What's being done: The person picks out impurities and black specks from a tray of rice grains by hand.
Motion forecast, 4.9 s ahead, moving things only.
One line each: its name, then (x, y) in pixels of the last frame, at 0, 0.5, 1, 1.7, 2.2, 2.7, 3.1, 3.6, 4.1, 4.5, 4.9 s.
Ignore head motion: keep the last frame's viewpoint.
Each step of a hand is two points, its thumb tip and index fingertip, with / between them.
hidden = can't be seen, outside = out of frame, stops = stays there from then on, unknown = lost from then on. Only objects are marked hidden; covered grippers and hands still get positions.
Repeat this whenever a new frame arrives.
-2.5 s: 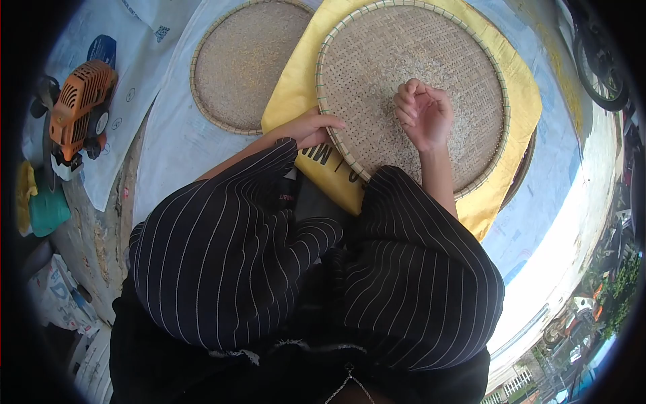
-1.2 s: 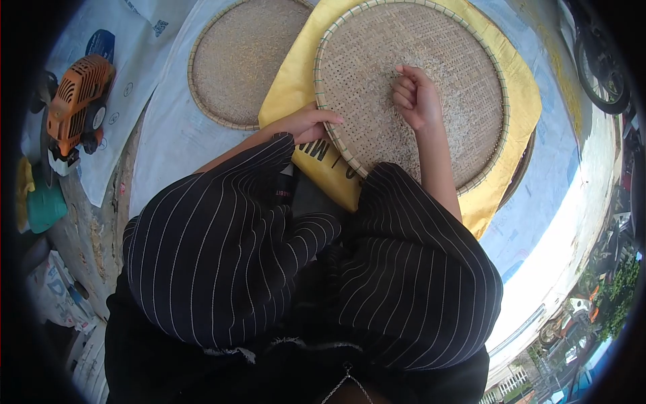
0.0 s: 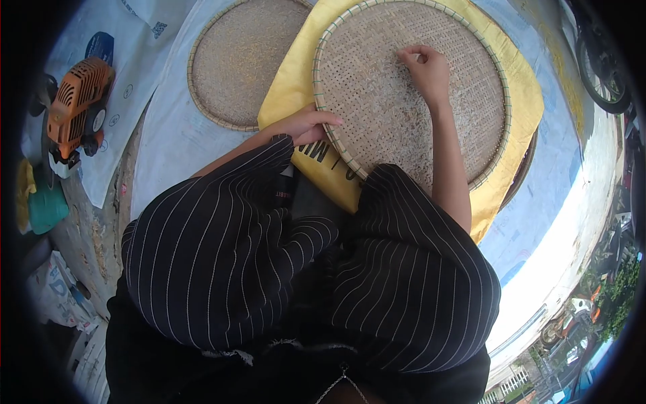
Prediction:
right hand: (401, 51)/(406, 54) (405, 50)/(406, 57) (415, 46)/(411, 50) (458, 44)/(447, 42) (407, 53)/(410, 50) (460, 34)/(456, 44) (446, 26)/(450, 38) (465, 30)/(461, 33) (471, 36)/(461, 35) (400, 44)/(406, 45) (408, 38)/(406, 45)

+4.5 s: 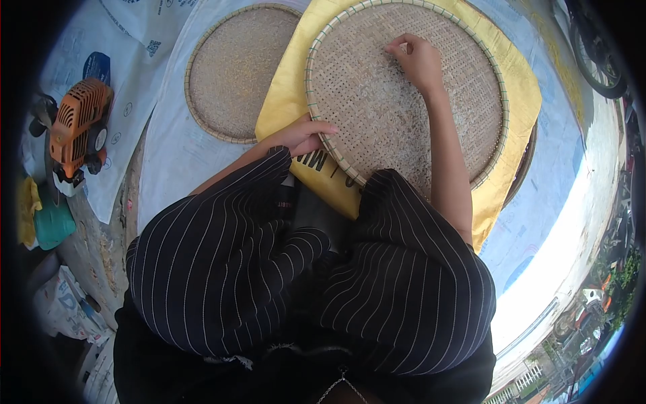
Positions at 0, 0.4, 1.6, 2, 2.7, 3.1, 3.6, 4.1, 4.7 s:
right hand: (390, 47)/(396, 48) (397, 41)/(396, 48) (445, 35)/(436, 40) (399, 47)/(405, 47) (421, 27)/(409, 27) (385, 43)/(387, 39) (398, 29)/(393, 37) (429, 27)/(428, 34) (374, 37)/(376, 35)

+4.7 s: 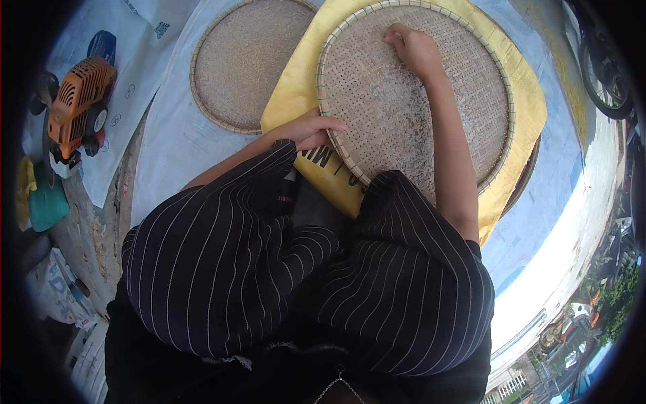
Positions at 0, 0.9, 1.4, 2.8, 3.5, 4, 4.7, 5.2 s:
large round woven bamboo tray with white rice: (415, 101) (414, 103) (416, 103) (430, 110) (430, 110) (421, 111) (417, 104) (417, 104)
left hand: (344, 125)/(353, 106) (345, 126)/(354, 107) (348, 124)/(353, 108) (396, 103)/(408, 91) (336, 77)/(320, 59) (342, 88)/(349, 86) (334, 100)/(314, 65) (340, 96)/(337, 61)
right hand: (390, 37)/(392, 36) (455, 72)/(452, 75) (470, 87)/(463, 100) (423, 86)/(399, 73) (455, 93)/(444, 101) (399, 120)/(401, 115) (397, 118)/(399, 115) (442, 117)/(436, 124)

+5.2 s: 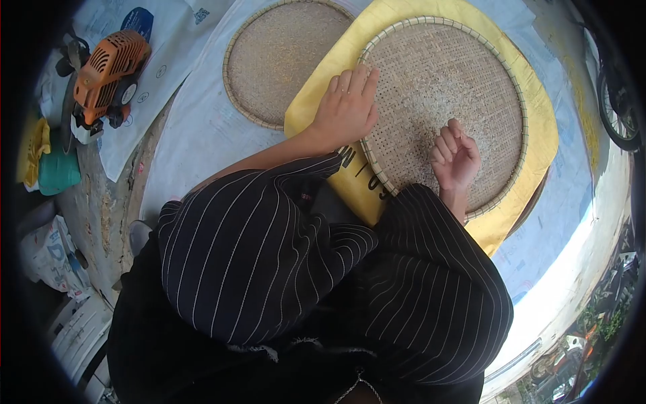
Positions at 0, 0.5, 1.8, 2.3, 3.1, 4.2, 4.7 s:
left hand: (373, 103)/(374, 69) (337, 59)/(347, 60) (378, 108)/(380, 106) (373, 107)/(375, 105) (371, 105)/(374, 105) unknown
right hand: (465, 132)/(459, 138) (444, 121)/(439, 126) (424, 120)/(427, 120) (478, 125)/(467, 126) (432, 116)/(432, 114) (482, 123)/(476, 129) (438, 133)/(439, 131)

